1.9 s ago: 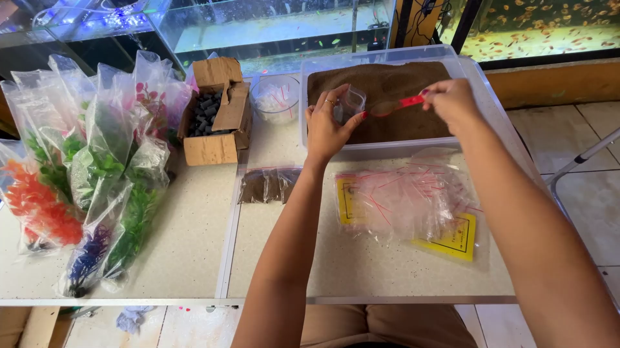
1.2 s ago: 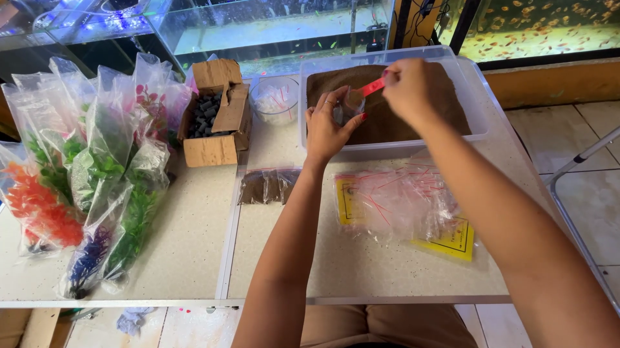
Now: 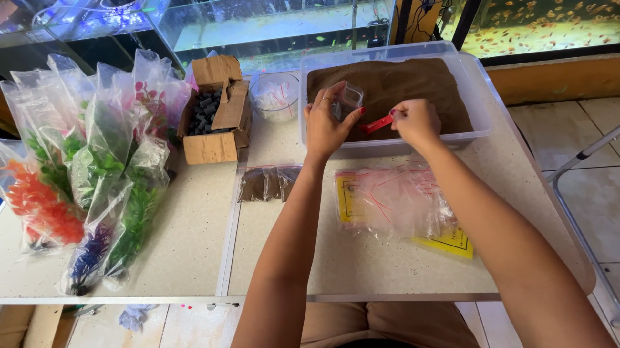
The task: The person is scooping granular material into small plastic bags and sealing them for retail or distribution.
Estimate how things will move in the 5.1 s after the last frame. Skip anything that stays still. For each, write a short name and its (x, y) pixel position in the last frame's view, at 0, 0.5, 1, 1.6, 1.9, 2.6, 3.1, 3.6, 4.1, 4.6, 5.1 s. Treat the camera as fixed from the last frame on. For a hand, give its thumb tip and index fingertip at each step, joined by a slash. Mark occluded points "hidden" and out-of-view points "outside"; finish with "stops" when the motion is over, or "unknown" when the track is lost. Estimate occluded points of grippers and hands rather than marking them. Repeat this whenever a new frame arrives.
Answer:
red plastic measuring spoon: (376, 126) (399, 89) (364, 89) (395, 104) (393, 128) stops
small clear zip bag: (347, 102) (347, 103) (345, 104) (343, 101) (341, 101) (341, 104) (349, 107) (355, 115) (360, 117) (361, 120) (359, 124)
left hand: (363, 111)/(344, 84) (364, 112)/(344, 84) (363, 113)/(344, 85) (361, 108)/(339, 83) (359, 105)/(338, 81) (358, 105)/(338, 85) (360, 110)/(337, 90) (348, 103)/(347, 105) (351, 105)/(348, 108) (359, 109)/(356, 110) (359, 111)/(357, 113)
right hand: (393, 116)/(388, 116) (432, 80)/(427, 80) (381, 78)/(378, 78) (419, 93)/(413, 92) (408, 119)/(404, 118) (352, 124)/(354, 100) (355, 113)/(353, 104) (366, 110)/(365, 100) (371, 104)/(373, 102) (370, 106)/(370, 105) (361, 113)/(362, 111)

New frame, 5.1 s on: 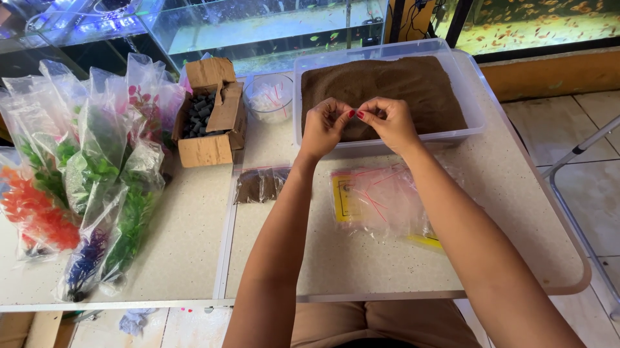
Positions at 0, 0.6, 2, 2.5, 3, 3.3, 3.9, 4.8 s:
small clear zip bag: (355, 124) (353, 122) (355, 117) (358, 112) (276, 159) (263, 174) (234, 187) hidden
left hand: (354, 111)/(352, 113) (352, 111)/(350, 113) (341, 100)/(344, 101) (378, 129)/(369, 122) (294, 166)/(287, 171) (274, 170)/(264, 169) (235, 183)/(218, 178) (267, 174)/(245, 160)
right hand: (356, 113)/(357, 111) (357, 110)/(356, 108) (374, 98)/(372, 100) (380, 91)/(377, 93) (404, 140)/(403, 137) (413, 139)/(411, 143) (416, 137)/(415, 141) (393, 182)/(388, 162)

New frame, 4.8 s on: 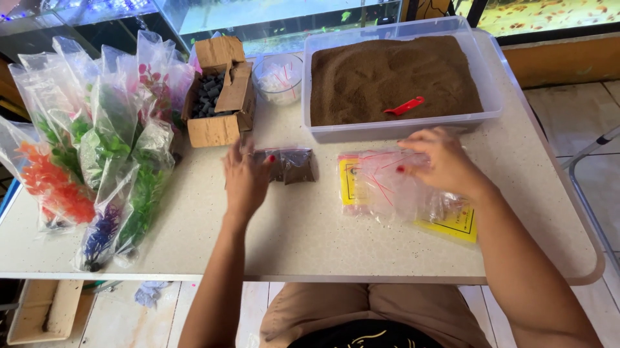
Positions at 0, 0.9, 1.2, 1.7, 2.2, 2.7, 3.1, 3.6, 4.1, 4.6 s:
small clear zip bag: hidden (395, 167) (405, 152) (388, 152) (384, 137) (400, 142) (394, 137) (394, 131) (391, 154) (394, 157)
left hand: (275, 157)/(255, 143) (397, 176)/(389, 156) (394, 163)/(394, 159) (369, 143)/(368, 141) (421, 179)/(402, 160) (408, 163)/(401, 159) (375, 152)/(374, 155) (385, 157)/(385, 163) (399, 183)/(387, 118) (409, 195)/(400, 127)
right hand: (404, 168)/(400, 148) (405, 160)/(401, 158) (414, 140)/(414, 136) (416, 154)/(419, 150) (406, 156)/(417, 154) (398, 153)/(407, 157) (409, 147)/(418, 147) (412, 148)/(394, 142) (406, 164)/(396, 147) (398, 159)/(392, 157)

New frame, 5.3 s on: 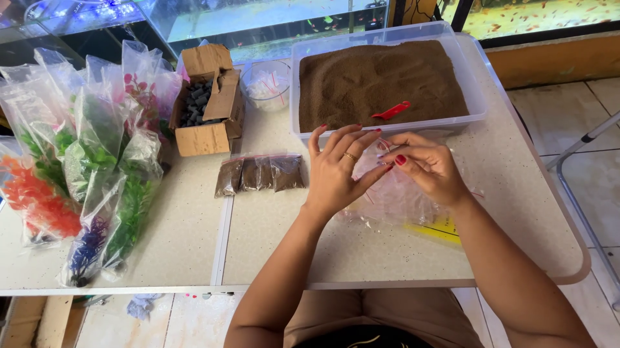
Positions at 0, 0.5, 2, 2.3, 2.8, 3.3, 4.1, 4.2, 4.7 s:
red plastic measuring spoon: (391, 111) (391, 111) (382, 91) (392, 90) (385, 111) (394, 95) (370, 87) (370, 86) (393, 69)
small clear zip bag: (378, 157) (378, 154) (335, 87) (338, 89) (347, 95) (348, 98) (350, 100) (348, 100) (346, 94)
left hand: (389, 166)/(379, 135) (388, 160)/(380, 132) (350, 88)/(330, 66) (354, 91)/(333, 66) (364, 106)/(351, 79) (365, 108)/(354, 82) (364, 108)/(357, 81) (363, 107)/(356, 81) (359, 102)/(351, 78)
right hand: (395, 160)/(382, 159) (397, 157)/(382, 142) (395, 91)/(391, 86) (412, 82)/(407, 82) (398, 99)/(394, 98) (417, 81)/(414, 80) (391, 70)/(384, 77) (387, 71)/(380, 75) (420, 60)/(414, 57)

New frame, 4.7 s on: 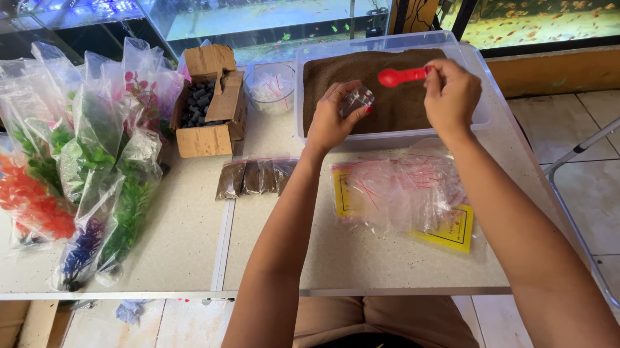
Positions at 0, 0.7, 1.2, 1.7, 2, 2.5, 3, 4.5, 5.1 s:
red plastic measuring spoon: (403, 76) (381, 119) (395, 106) (405, 78) (379, 87) (374, 86) (402, 102) (395, 76) (372, 90)
right hand: (431, 68)/(425, 66) (392, 111)/(387, 112) (416, 97)/(411, 95) (432, 66)/(427, 65) (397, 73)/(393, 78) (399, 69)/(390, 74) (421, 93)/(416, 91) (421, 65)/(418, 64) (391, 76)/(384, 80)

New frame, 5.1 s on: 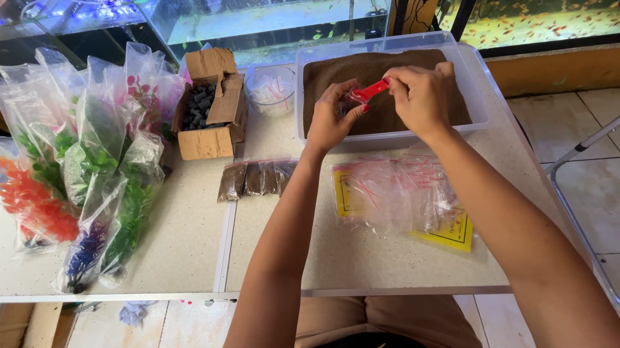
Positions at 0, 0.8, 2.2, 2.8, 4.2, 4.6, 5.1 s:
red plastic measuring spoon: (371, 91) (376, 116) (387, 75) (370, 83) (409, 127) stops
small clear zip bag: (350, 102) (351, 99) (354, 101) (351, 98) (362, 108) (381, 147) (378, 163)
left hand: (367, 106)/(358, 82) (367, 104)/(353, 79) (366, 106)/(357, 81) (366, 103)/(355, 78) (374, 102)/(352, 81) (372, 135)/(370, 128) (369, 147)/(368, 146)
right hand: (390, 77)/(382, 81) (391, 107)/(386, 106) (412, 63)/(409, 66) (389, 68)/(385, 71) (352, 140)/(360, 99) (377, 165)/(372, 147) (391, 153)/(392, 138)

